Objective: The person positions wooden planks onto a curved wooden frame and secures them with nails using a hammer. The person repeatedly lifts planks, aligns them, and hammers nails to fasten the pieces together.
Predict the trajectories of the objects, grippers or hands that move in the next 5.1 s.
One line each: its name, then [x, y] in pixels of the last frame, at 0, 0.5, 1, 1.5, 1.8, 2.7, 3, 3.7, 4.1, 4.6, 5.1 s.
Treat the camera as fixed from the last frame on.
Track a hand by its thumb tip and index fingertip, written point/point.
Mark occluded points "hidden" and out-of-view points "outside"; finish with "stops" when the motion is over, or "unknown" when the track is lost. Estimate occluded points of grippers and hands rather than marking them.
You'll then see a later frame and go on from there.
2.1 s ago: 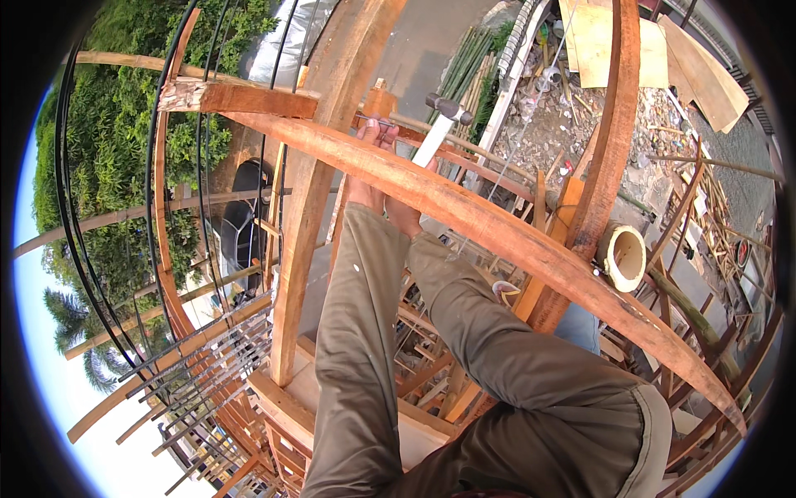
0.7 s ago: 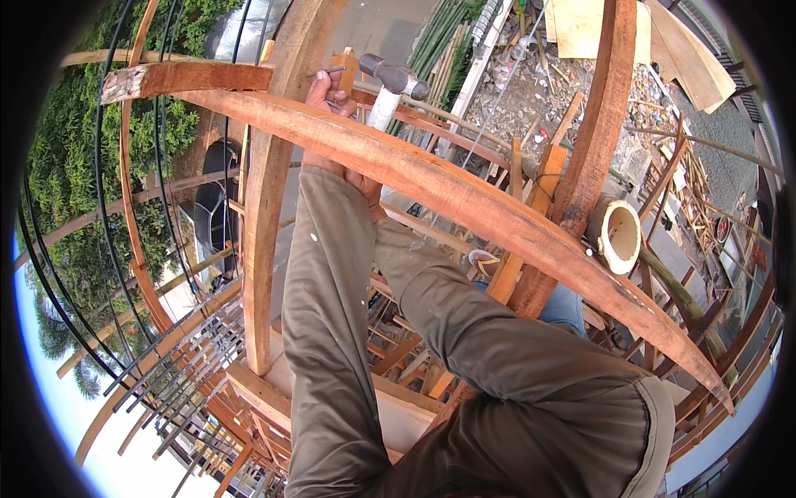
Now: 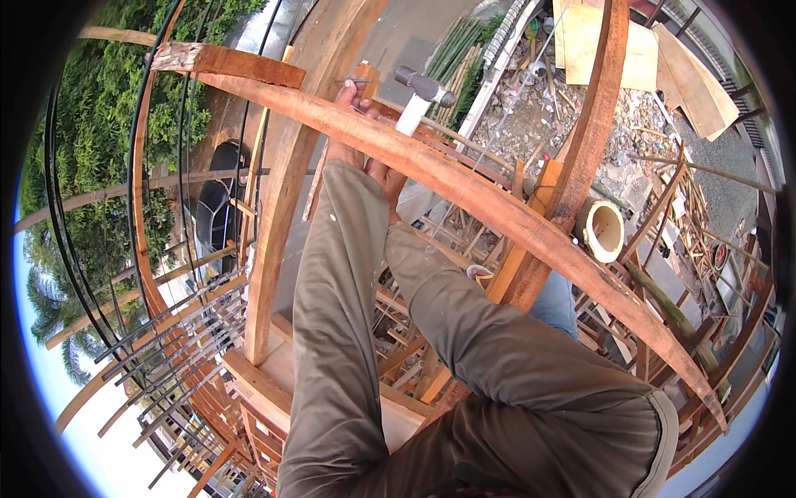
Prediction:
white-handled hammer: [414, 111] [412, 108] [438, 99] [460, 107] [437, 110] [477, 111] [457, 112] [456, 123] [477, 121] [383, 100] [448, 119]
left hand: [345, 80]/[353, 81] [348, 80]/[356, 78] [339, 138]/[324, 139] [302, 199]/[265, 205] [301, 201]/[265, 204] [300, 206]/[264, 207] [297, 203]/[264, 203] [300, 209]/[266, 210] [298, 203]/[265, 207] [299, 198]/[268, 202] [298, 206]/[267, 211]
right hand: [365, 156]/[376, 148] [368, 151]/[370, 146] [388, 131]/[414, 118] [398, 133]/[410, 125] [393, 131]/[402, 126] [416, 121]/[437, 117] [393, 127]/[409, 120] [402, 142]/[406, 135] [399, 122]/[409, 113] [380, 125]/[390, 115] [394, 137]/[407, 129]

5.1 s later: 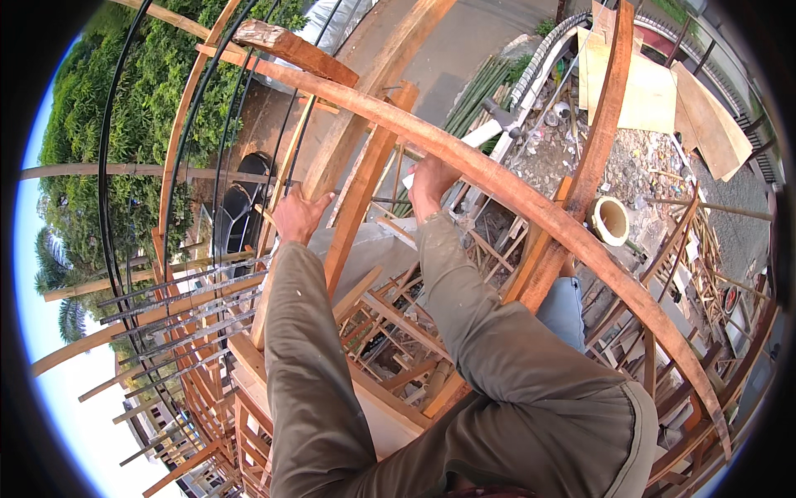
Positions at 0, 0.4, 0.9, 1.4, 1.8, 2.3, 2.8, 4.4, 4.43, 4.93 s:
white-handled hammer: [480, 134] [501, 142] [451, 128] [471, 126] [426, 110] [486, 135] [450, 114] [408, 113] [421, 111] [410, 112]
left hand: [334, 196]/[302, 197] [333, 193]/[303, 195] [334, 192]/[303, 192] [334, 180]/[303, 179] [336, 192]/[306, 191] [330, 193]/[301, 193] [332, 192]/[304, 194] [332, 201]/[304, 199] [333, 199]/[304, 198] [334, 189]/[305, 190]
right hand: [431, 144]/[442, 140] [445, 131]/[449, 129] [417, 151]/[433, 141] [409, 137]/[416, 127] [425, 139]/[429, 129] [415, 138]/[423, 133] [412, 139]/[412, 135] [408, 134]/[416, 130] [405, 135]/[413, 131] [397, 140]/[407, 126]

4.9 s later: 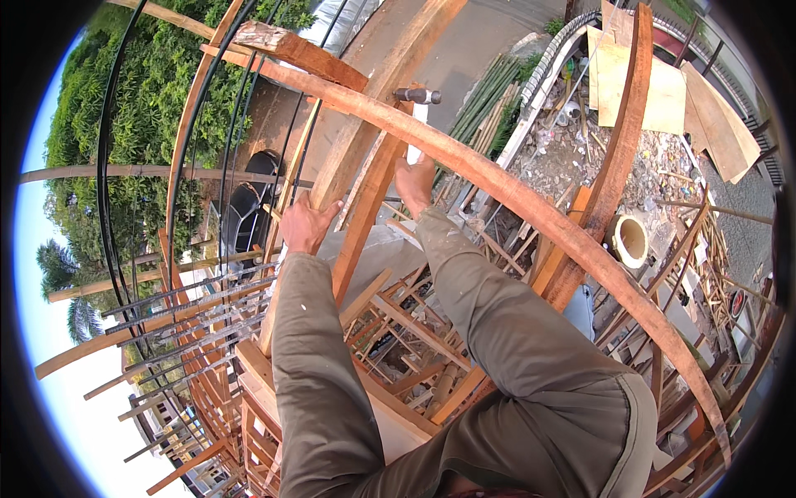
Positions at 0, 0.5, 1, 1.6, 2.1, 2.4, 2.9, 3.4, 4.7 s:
white-handled hammer: [418, 121] [418, 118] [411, 122] [417, 163] [375, 290] [431, 318] [425, 330] [420, 342] [423, 336]
left hand: [343, 202]/[312, 203] [344, 201]/[312, 196] [341, 206]/[310, 203] [336, 209]/[304, 210] [348, 407]/[344, 402] outside outside outside outside
right hand: [406, 150]/[415, 135] [403, 150]/[411, 141] [387, 158]/[394, 143] [384, 187]/[389, 177] [380, 300]/[385, 298] [452, 320]/[453, 316] [452, 334]/[456, 330] [448, 339]/[451, 338] [446, 335]/[455, 333]

